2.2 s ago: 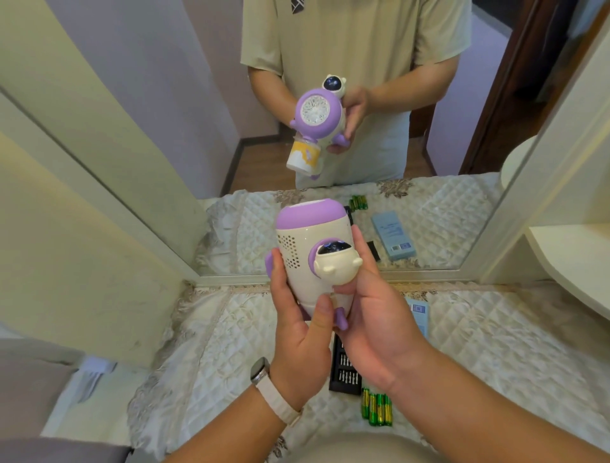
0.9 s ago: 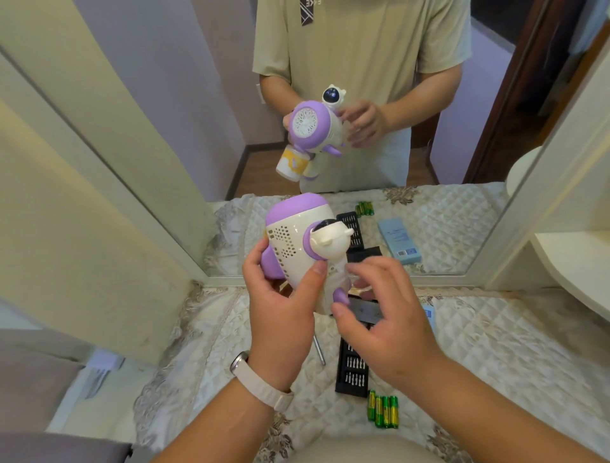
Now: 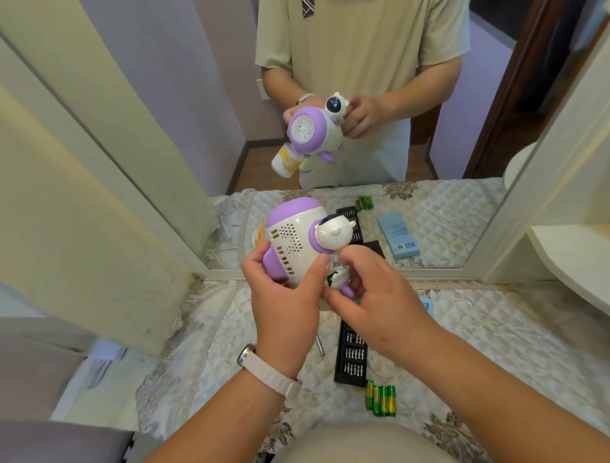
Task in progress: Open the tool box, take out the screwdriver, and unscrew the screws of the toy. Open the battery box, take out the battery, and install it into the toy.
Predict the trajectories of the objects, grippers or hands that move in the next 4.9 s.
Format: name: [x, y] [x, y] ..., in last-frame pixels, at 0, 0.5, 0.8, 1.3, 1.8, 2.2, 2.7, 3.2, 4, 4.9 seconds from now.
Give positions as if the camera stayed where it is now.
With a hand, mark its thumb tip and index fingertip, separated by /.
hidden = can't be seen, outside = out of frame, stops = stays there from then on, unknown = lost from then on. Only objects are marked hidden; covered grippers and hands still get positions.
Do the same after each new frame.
white and purple bubble gun toy: [301, 243] [308, 255] [345, 261] [379, 276] [368, 274] [367, 278] [358, 254] [352, 249] [353, 248] [365, 249]
small white battery cover: [343, 278] [377, 283] [428, 311] [461, 344] [460, 348] [459, 352] stops
bunch of four green batteries: [333, 279] [335, 287] [363, 293] [390, 307] [385, 309] [387, 318] [372, 314] [359, 310] [377, 307] [365, 305]
left hand: [325, 259]/[281, 244] [325, 265]/[284, 251] [354, 270]/[321, 254] [385, 283]/[354, 265] [380, 280]/[343, 260] [410, 335]/[355, 251] [362, 314]/[354, 244] [342, 293]/[356, 249] [357, 297]/[337, 248] [338, 297]/[360, 273]
right hand: [323, 289]/[337, 271] [368, 284]/[367, 284] [422, 307]/[423, 307] [456, 338]/[459, 342] [414, 284]/[401, 281] [392, 279]/[360, 276] [385, 257]/[346, 254] [374, 247]/[333, 251] [368, 280]/[353, 276] [364, 261]/[336, 256]

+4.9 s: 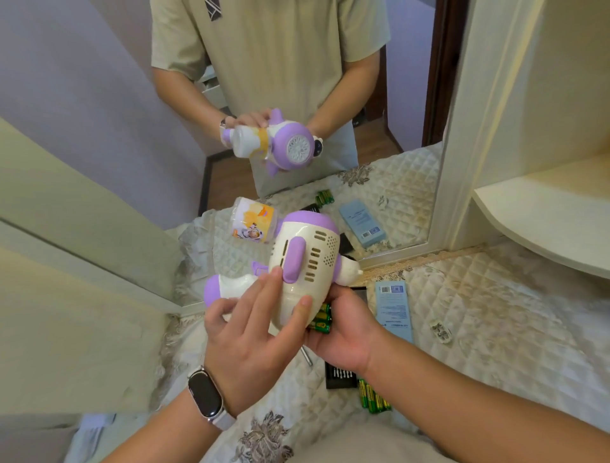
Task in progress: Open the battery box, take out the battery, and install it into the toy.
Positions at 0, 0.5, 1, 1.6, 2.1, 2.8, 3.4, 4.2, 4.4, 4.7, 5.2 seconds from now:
white and purple bubble gun toy: [303, 264] [314, 270] [297, 273] [280, 303] [246, 332] [251, 336] stops
bunch of four green batteries: [321, 318] [334, 325] [331, 321] [339, 337] [333, 360] [304, 392] [405, 360] [497, 322] [485, 311] [467, 309] [412, 320]
light blue cardboard box: [394, 309] [394, 309] [394, 309] [394, 309] [394, 309] [394, 309] [394, 309] [395, 301] [398, 298] [400, 303] [370, 328]
left hand: [292, 318]/[302, 291] [281, 323]/[319, 301] [261, 312]/[297, 294] [268, 353]/[270, 317] [238, 373]/[239, 346] [244, 388]/[247, 358] [345, 371]/[333, 340] [416, 315]/[397, 305] [417, 315]/[395, 300] [407, 334]/[393, 305] [362, 364]/[363, 332]
right hand: [312, 272]/[281, 276] [311, 276]/[286, 278] [316, 278]/[289, 290] [320, 321]/[306, 325] [319, 347]/[311, 347] [291, 375]/[289, 373] [389, 341]/[377, 345] [481, 307]/[472, 311] [469, 297]/[460, 301] [447, 292]/[438, 298] [387, 327]/[385, 325]

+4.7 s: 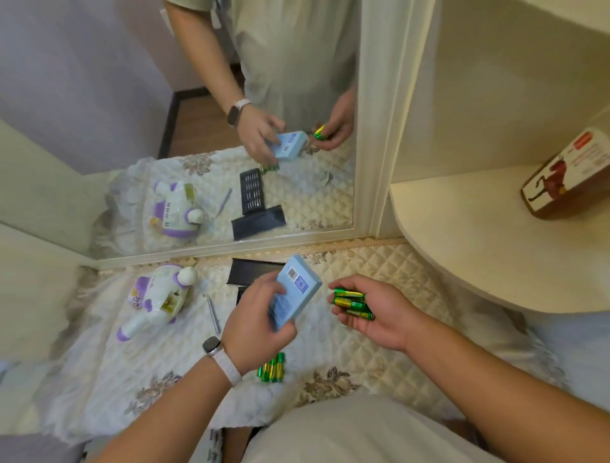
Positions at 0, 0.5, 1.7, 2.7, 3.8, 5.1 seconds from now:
bunch of four green batteries: [352, 304] [293, 310] [185, 353] [195, 313] [201, 324] [192, 309]
light blue cardboard box: [295, 289] [256, 311] [176, 358] [181, 330] [185, 329] [179, 329]
left hand: [293, 320]/[284, 292] [239, 345]/[244, 315] [164, 392]/[179, 326] [160, 366]/[174, 311] [166, 365]/[180, 308] [163, 361]/[173, 303]
right hand: [338, 285]/[329, 290] [267, 314]/[269, 310] [169, 341]/[162, 351] [177, 317]/[186, 315] [198, 322]/[187, 313] [183, 299]/[191, 308]

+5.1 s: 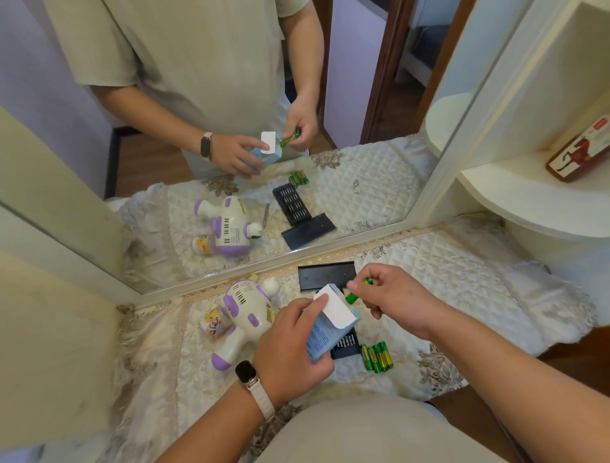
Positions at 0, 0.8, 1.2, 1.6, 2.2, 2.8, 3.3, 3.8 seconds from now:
bunch of four green batteries: [358, 291] [379, 314] [371, 312] [365, 298] [359, 301] hidden hidden hidden
light blue cardboard box: [330, 322] [329, 320] [323, 322] [331, 325] [331, 327] [357, 330] [403, 315] [430, 298]
left hand: [329, 355]/[326, 294] [331, 352]/[321, 292] [326, 353]/[315, 293] [330, 361]/[325, 298] [334, 364]/[327, 299] [363, 364]/[349, 290] [412, 348]/[386, 271] [437, 337]/[413, 267]
right hand: [346, 283]/[353, 292] [372, 318]/[364, 301] [365, 299]/[362, 296] [351, 298]/[358, 300] [345, 306]/[344, 305] [366, 307]/[367, 291] [411, 307]/[406, 282] [443, 273]/[444, 271]

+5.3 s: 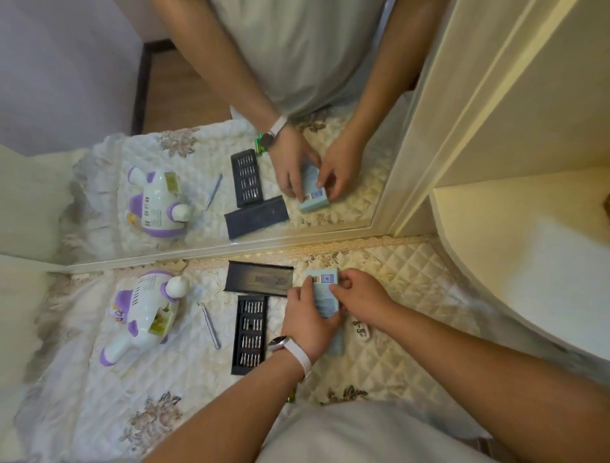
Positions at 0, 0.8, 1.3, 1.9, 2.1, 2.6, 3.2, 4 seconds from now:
light blue cardboard box: [325, 296] [321, 310] stops
pair of green batteries: [280, 385] [280, 385] [280, 385] [282, 389] [281, 389] [220, 386] [138, 390] [156, 352]
left hand: [343, 308]/[308, 274] [277, 377]/[274, 364] [274, 391]/[266, 380] [273, 397]/[267, 406] [272, 403]/[266, 404] [213, 400]/[213, 398] [135, 399]/[137, 397] [169, 341]/[155, 299]
right hand: [330, 285]/[331, 279] [334, 343]/[333, 330] [286, 402]/[289, 371] [288, 397]/[292, 380] [281, 393]/[287, 373] [208, 396]/[206, 371] [125, 397]/[122, 395] [155, 351]/[147, 350]

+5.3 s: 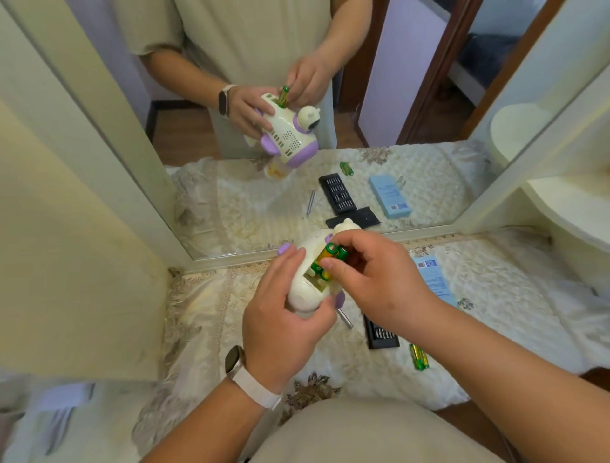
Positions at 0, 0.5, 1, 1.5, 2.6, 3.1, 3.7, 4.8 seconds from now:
white and purple bubble gun toy: [315, 267] [329, 270] [381, 289] [413, 303] [366, 277] [333, 255] [334, 258] [416, 290]
pair of green batteries: [330, 260] [336, 274] [384, 291] [418, 302] [365, 280] [335, 265] [336, 269] [419, 294]
green and gold battery: [417, 357] [417, 357] [417, 356] [417, 356] [414, 287] [366, 264] [353, 276] [415, 301]
left hand: [329, 297]/[306, 248] [343, 302]/[321, 252] [394, 313]/[371, 266] [426, 323]/[405, 280] [370, 303]/[353, 253] [345, 286]/[314, 233] [349, 288]/[320, 239] [426, 316]/[407, 267]
right hand: [322, 260]/[323, 255] [331, 281]/[338, 257] [405, 325]/[404, 316] [414, 362]/[418, 344] [408, 294]/[413, 283] [355, 278]/[353, 254] [346, 281]/[343, 270] [412, 367]/[417, 357]

